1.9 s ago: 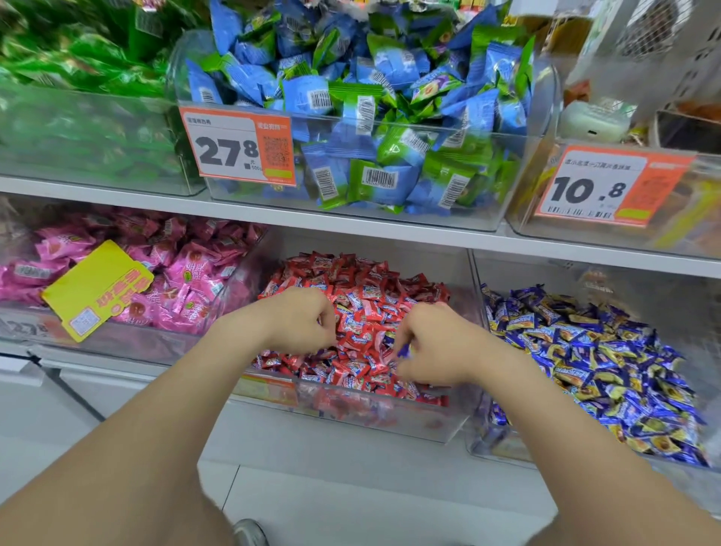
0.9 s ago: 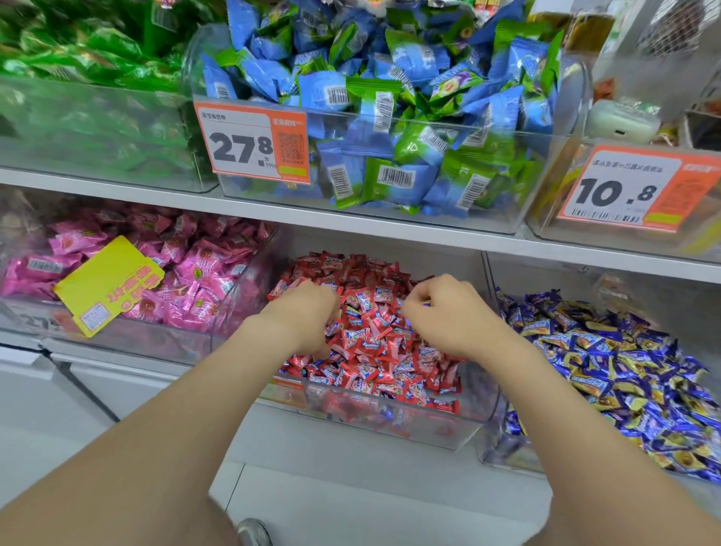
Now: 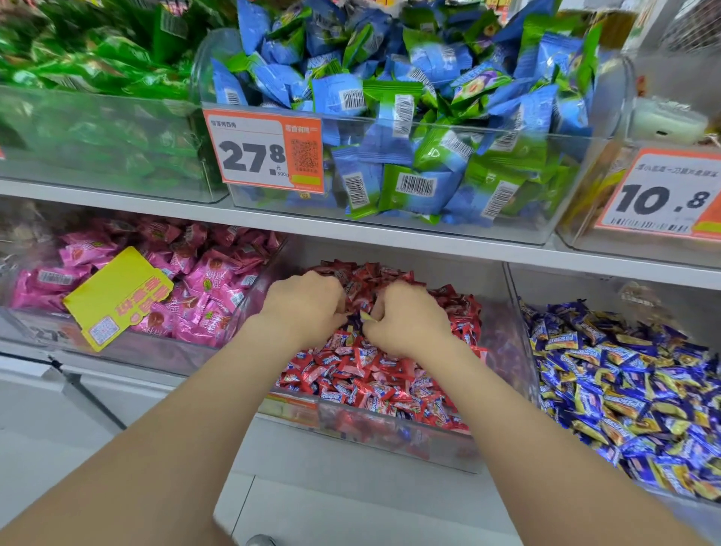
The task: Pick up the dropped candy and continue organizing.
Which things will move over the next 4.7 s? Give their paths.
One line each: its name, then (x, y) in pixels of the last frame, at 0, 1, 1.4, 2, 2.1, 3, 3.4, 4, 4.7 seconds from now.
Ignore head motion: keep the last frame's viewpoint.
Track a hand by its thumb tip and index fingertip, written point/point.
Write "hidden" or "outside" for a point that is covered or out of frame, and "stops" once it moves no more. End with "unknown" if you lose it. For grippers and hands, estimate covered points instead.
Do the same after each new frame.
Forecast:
bunch of blue-and-gold wrapped candies: (366, 319) hidden hidden hidden hidden hidden (399, 318) (486, 340) hidden
blue-and-gold wrapped candy: hidden hidden hidden hidden hidden (359, 322) (362, 330) (378, 297) (630, 363)
left hand: (347, 314)/(338, 313) (320, 296)/(307, 299) (352, 304)/(357, 304) (357, 329)/(342, 307) (358, 334)/(346, 311) (352, 292)/(338, 306) (359, 312)/(353, 298) (423, 311)/(388, 313) (676, 379)/(626, 346)
right hand: (365, 326)/(377, 326) (376, 299)/(357, 289) (401, 309)/(396, 294) (367, 344)/(389, 307) (355, 356)/(383, 310) (383, 345)/(371, 322) (379, 333)/(387, 316) (455, 317)/(459, 339) (612, 382)/(612, 335)

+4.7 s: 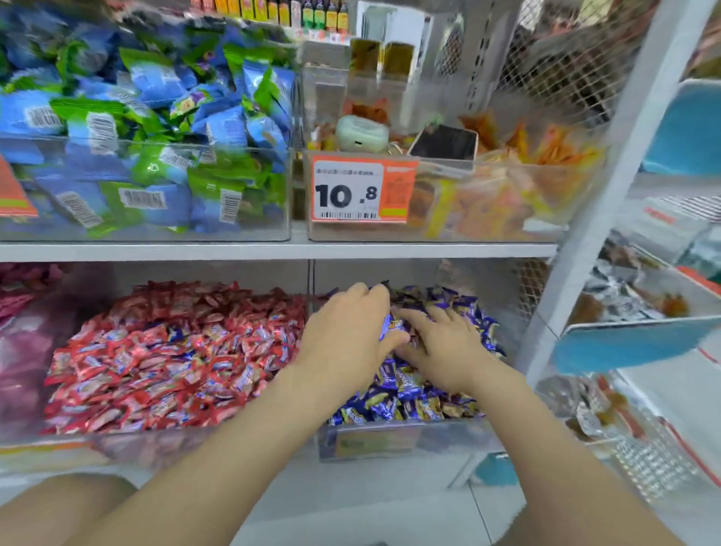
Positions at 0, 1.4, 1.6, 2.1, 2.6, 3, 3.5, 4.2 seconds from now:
left hand: (411, 331)/(380, 313) (99, 440)/(110, 422) (146, 427)/(165, 411) (205, 316)/(179, 303) (151, 355)/(167, 316) (157, 415)/(162, 380) (165, 381)/(171, 378) (155, 315)/(166, 326)
right hand: (395, 344)/(398, 306) (159, 407)/(188, 391) (165, 419)/(195, 382) (206, 335)/(225, 312) (250, 342)/(246, 319) (196, 394)/(205, 367) (184, 391)/(199, 372) (213, 324)/(217, 327)

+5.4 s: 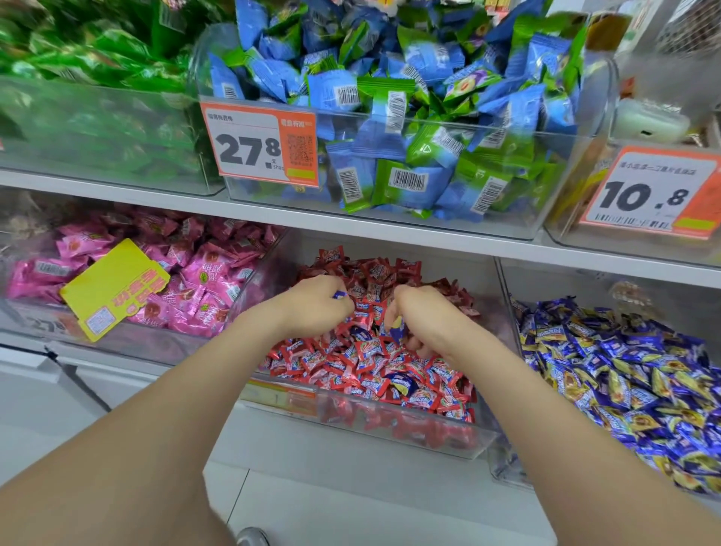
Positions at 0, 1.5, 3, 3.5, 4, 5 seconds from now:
bunch of blue-and-gold wrapped candies: (339, 295) (347, 335) (355, 325) (480, 326) hidden hidden
bunch of blue-and-gold wrapped candies: (398, 331) (400, 325) (430, 307) (589, 321) hidden hidden
left hand: (347, 301)/(336, 312) (357, 374)/(352, 357) (366, 335)/(349, 332) (485, 319)/(476, 341) (607, 374)/(584, 338) (364, 336)/(351, 350)
right hand: (397, 306)/(387, 327) (409, 335)/(437, 347) (424, 297)/(417, 298) (586, 328)/(557, 323) (623, 392)/(618, 355) (457, 349)/(432, 347)

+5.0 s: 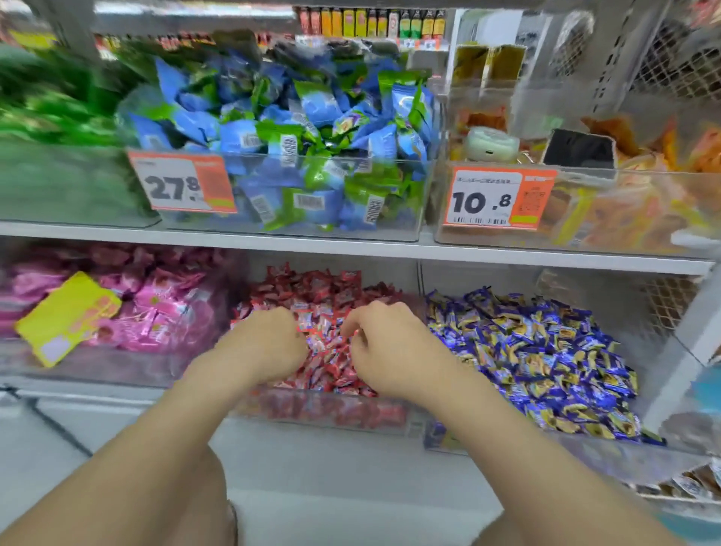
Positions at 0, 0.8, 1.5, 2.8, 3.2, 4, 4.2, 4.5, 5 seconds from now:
bunch of blue-and-gold wrapped candies: hidden hidden hidden (329, 347) (350, 317) hidden hidden hidden hidden
left hand: (292, 336)/(281, 350) (264, 362)/(290, 358) (264, 324)/(302, 302) (315, 369)/(317, 345) (301, 387)/(310, 362) (280, 344)/(306, 322) (274, 344)/(303, 331) (303, 348)/(319, 350) (288, 363)/(287, 373)
right hand: (364, 337)/(348, 339) (322, 371)/(320, 348) (350, 325)/(328, 296) (335, 358)/(335, 341) (348, 321)/(347, 325) (345, 305)/(380, 321) (355, 320)/(357, 338) (346, 357)/(350, 346) (335, 325)/(366, 330)

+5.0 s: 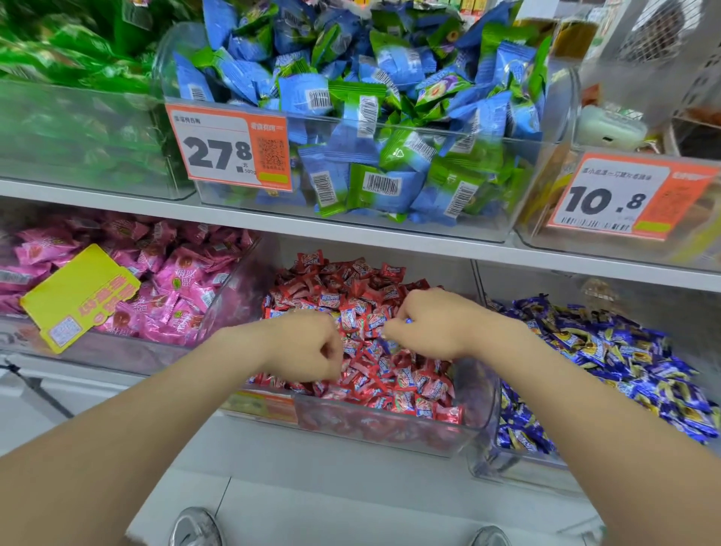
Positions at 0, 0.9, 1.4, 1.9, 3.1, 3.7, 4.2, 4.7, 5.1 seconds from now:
bunch of blue-and-gold wrapped candies: hidden hidden hidden hidden (372, 323) (370, 337) (369, 349) (396, 318) (381, 309)
blue-and-gold wrapped candy: hidden hidden (304, 343) (312, 330) hidden hidden hidden hidden (317, 294)
left hand: (329, 366)/(327, 377) (323, 334)/(341, 313) (308, 372)/(298, 342) (293, 316)/(315, 316) (314, 317)/(308, 318) (321, 329)/(308, 330) (343, 336)/(336, 341) (349, 348)/(354, 342) (332, 295)/(325, 311)
right hand: (385, 328)/(421, 336) (384, 300)/(410, 323) (337, 340)/(337, 336) (347, 358)/(342, 329) (361, 329)/(381, 328) (360, 360)/(368, 346) (362, 361)/(372, 345) (378, 328)/(391, 323) (356, 310)/(396, 326)

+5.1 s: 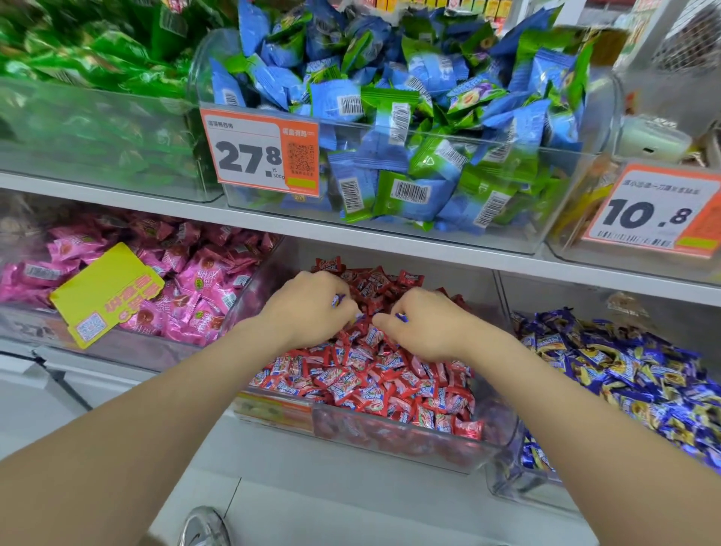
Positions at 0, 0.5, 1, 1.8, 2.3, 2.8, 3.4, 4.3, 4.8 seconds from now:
bunch of blue-and-gold wrapped candies: (401, 317) hidden hidden hidden (356, 331) (537, 328) hidden hidden hidden
blue-and-gold wrapped candy: (337, 299) hidden hidden (319, 288) (329, 312) (428, 338) hidden hidden hidden
left hand: (351, 301)/(343, 317) (314, 315)/(325, 318) (327, 359)/(334, 347) (324, 299)/(314, 301) (332, 322)/(314, 331) (472, 352)/(456, 358) (609, 404)/(597, 353) (317, 381)/(329, 365) (330, 407)/(335, 365)
right hand: (375, 317)/(416, 335) (346, 369)/(349, 353) (368, 344)/(367, 348) (333, 374)/(346, 362) (352, 345)/(375, 351) (510, 336)/(533, 368) (651, 385)/(639, 361) (385, 374)/(377, 347) (358, 418)/(352, 348)

